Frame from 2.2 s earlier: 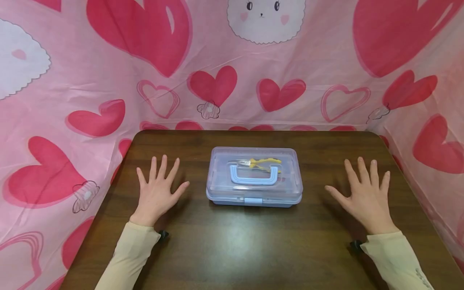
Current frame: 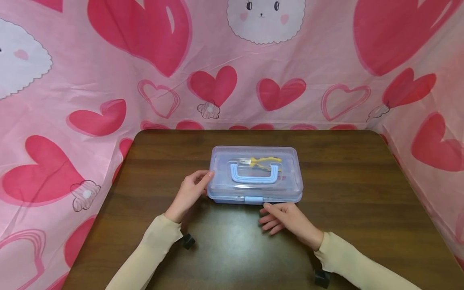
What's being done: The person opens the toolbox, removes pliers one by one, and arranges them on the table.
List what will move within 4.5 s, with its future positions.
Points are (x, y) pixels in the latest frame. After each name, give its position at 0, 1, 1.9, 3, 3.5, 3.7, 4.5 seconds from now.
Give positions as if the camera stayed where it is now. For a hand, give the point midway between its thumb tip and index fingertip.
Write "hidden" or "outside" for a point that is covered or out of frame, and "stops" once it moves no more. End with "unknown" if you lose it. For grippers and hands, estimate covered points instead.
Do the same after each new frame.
left hand: (212, 174) (212, 175) (212, 176) (212, 176) (211, 174) (210, 175) (211, 184)
right hand: (263, 212) (258, 205) (257, 209) (261, 214) (285, 215) (298, 212) (303, 188)

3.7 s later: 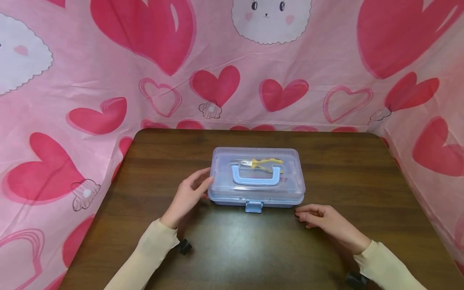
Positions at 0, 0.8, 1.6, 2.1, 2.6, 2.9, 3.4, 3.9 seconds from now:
left hand: (212, 176) (213, 185) (211, 187) (210, 181) (208, 173) (208, 161) (207, 145) (209, 130)
right hand: (299, 214) (305, 190) (303, 194) (306, 184) (307, 175) (309, 164) (310, 153) (309, 144)

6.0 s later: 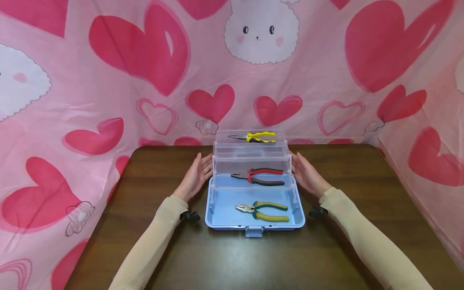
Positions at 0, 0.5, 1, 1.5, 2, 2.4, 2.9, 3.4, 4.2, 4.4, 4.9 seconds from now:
left hand: (205, 154) (207, 154) (208, 161) (205, 187) (208, 203) stops
right hand: (294, 151) (293, 153) (296, 154) (303, 148) (294, 137) (280, 132) (261, 132) (253, 137) stops

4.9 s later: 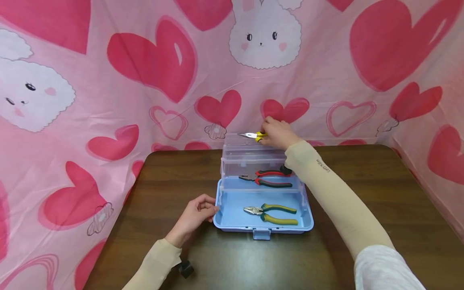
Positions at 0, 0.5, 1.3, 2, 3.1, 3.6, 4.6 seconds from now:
yellow and black needle-nose pliers: (260, 136) (258, 130) (270, 143) (297, 153) (361, 179) (383, 183) (386, 182)
right hand: (261, 139) (259, 134) (272, 146) (302, 157) (367, 185) (388, 188) (395, 186)

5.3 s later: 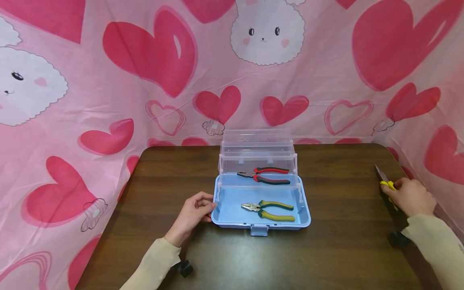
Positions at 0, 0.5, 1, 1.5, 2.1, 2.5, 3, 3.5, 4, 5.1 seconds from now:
right hand: (395, 189) (396, 192) (397, 192) (397, 193) (391, 183) (367, 178) (340, 175) (314, 176) (291, 179) (263, 179)

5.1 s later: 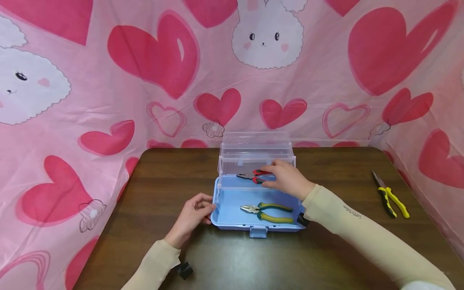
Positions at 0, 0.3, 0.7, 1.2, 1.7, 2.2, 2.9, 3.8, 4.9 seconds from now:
red and black pliers: (257, 176) (257, 176) (257, 176) (257, 176) (257, 176) (257, 176) (261, 172) (303, 171) (349, 185)
right hand: (262, 180) (261, 180) (260, 181) (260, 181) (260, 180) (260, 180) (264, 176) (311, 176) (356, 191)

